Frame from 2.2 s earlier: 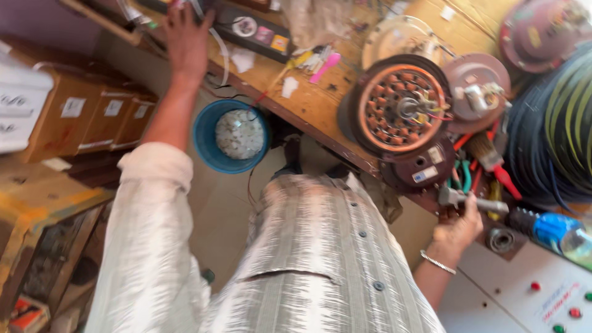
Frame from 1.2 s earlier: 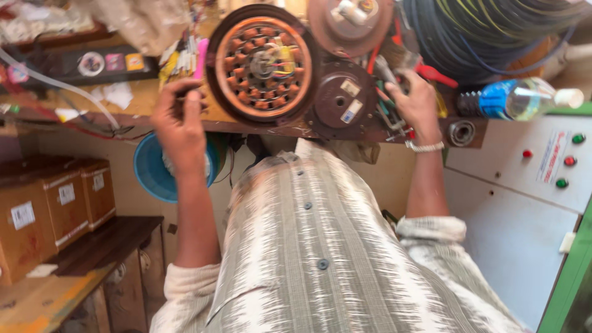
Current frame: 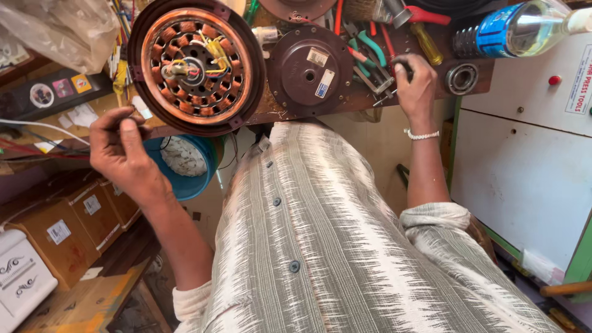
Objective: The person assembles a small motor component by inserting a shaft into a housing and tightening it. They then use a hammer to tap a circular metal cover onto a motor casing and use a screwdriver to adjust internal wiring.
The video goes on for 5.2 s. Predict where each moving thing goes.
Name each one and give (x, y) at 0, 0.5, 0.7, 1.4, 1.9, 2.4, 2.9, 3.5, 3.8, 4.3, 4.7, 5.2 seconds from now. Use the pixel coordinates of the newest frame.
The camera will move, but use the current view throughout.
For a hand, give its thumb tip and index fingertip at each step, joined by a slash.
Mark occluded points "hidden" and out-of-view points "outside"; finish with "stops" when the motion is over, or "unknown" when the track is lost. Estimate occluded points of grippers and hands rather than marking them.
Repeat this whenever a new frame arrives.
dark maroon motor cover with stickers: (310, 72) (310, 72) (310, 72) (316, 72) outside stops
open fan motor with copper windings: (196, 67) (196, 67) (196, 67) (196, 67) (196, 67) (196, 67) (196, 67) (196, 67) (205, 72) (208, 72) (212, 78) (210, 73)
left hand: (127, 118)/(127, 111) (125, 118)/(126, 112) (126, 118)/(127, 113) (129, 126)/(129, 118) (139, 120)/(139, 112) (146, 123)/(146, 114) (103, 104)/(106, 94) (160, 36)/(150, 21) (203, 47)/(196, 16) (208, 60)/(236, 42) (221, 59)/(235, 25) (160, 73)/(166, 52)
right hand: (400, 65)/(399, 59) (417, 73)/(415, 68) (395, 75)/(392, 69) (347, 71)/(358, 45) outside (275, 27)/(266, 19) (269, 52)/(257, 40) (261, 49)/(249, 28) (270, 50)/(258, 36) (283, 35)/(268, 14) (292, 55)/(278, 26) (281, 49)/(275, 26)

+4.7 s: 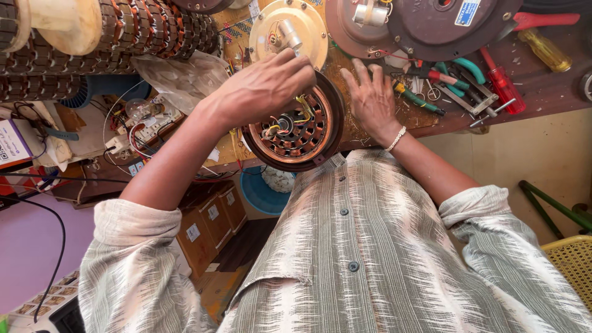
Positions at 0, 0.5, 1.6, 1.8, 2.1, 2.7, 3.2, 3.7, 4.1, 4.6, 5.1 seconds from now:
open fan motor with copper windings: (291, 120) (290, 118) (273, 112) (273, 112) (273, 112) (275, 114) (275, 114) stops
green-handled screwdriver: (329, 55) (329, 55) (337, 59) (339, 60) (337, 94) (324, 103) (323, 105) (307, 68) (315, 72) (304, 78) (300, 81)
left hand: (297, 109)/(308, 83) (253, 129)/(258, 111) (203, 162)/(233, 146) (225, 144)/(224, 132) (255, 137)/(225, 126) (254, 136)/(223, 127) (251, 136)/(221, 125) (249, 136)/(221, 126) (248, 137)/(219, 127) stops
right hand: (361, 92)/(347, 70) (351, 87)/(345, 69) (310, 71)/(326, 54) (348, 63)/(347, 53) (337, 106)/(339, 80) (327, 113)/(322, 94) (326, 111)/(323, 92) (311, 71)/(300, 62) (316, 80)/(307, 61) (312, 82)/(302, 69) (309, 86)/(297, 71)

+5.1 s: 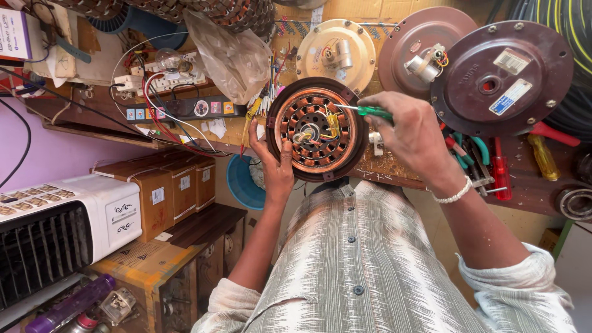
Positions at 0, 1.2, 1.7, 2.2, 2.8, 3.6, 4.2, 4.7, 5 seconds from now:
open fan motor with copper windings: (315, 129) (319, 129) (316, 136) (320, 133) (317, 132) (334, 121) (342, 116) (337, 114) (324, 123)
green-handled screwdriver: (365, 111) (363, 92) (423, 140) (474, 144) (409, 170) (397, 168) (365, 180) (353, 177) (367, 171)
left hand: (287, 142)/(254, 122) (291, 140)/(260, 117) (313, 140)/(317, 122) (317, 133)/(314, 120) (267, 117)/(285, 104) (282, 110)/(266, 94) (294, 99)/(295, 84) (289, 99)/(261, 84) (279, 126)/(259, 113)
right hand: (369, 117)/(363, 100) (368, 98)/(362, 85) (422, 142)/(422, 127) (471, 147)/(476, 136) (402, 177)/(408, 160) (394, 171)/(393, 153) (357, 184)/(363, 175) (351, 181)/(354, 160) (369, 178)/(361, 161)

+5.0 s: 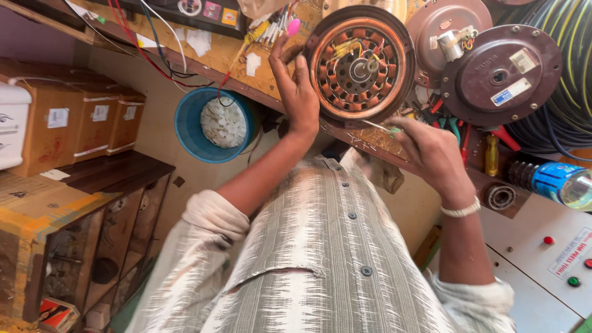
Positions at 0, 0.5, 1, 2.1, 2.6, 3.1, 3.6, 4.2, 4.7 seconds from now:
open fan motor with copper windings: (358, 68) (367, 68) (373, 64) (377, 58) (382, 66) (371, 70) (396, 60) (385, 71) (384, 66)
green-handled screwdriver: (392, 130) (359, 140) (371, 145) (400, 129) (403, 137) (394, 140) (377, 133) (441, 96) (440, 89)
left hand: (304, 54)/(287, 29) (338, 20)/(339, 3) (319, 54)/(308, 34) (329, 27)/(316, 1) (359, 8)/(359, 5) (343, 16)/(343, 1) (348, 32)/(347, 8) (354, 123)/(365, 43) (364, 53)/(362, 12)
right hand: (390, 138)/(390, 118) (354, 144)/(363, 136) (364, 148)/(371, 133) (393, 131)/(396, 121) (397, 137)/(401, 123) (389, 145)/(394, 134) (382, 138)/(387, 131) (434, 81)/(463, 55) (429, 83)/(446, 58)

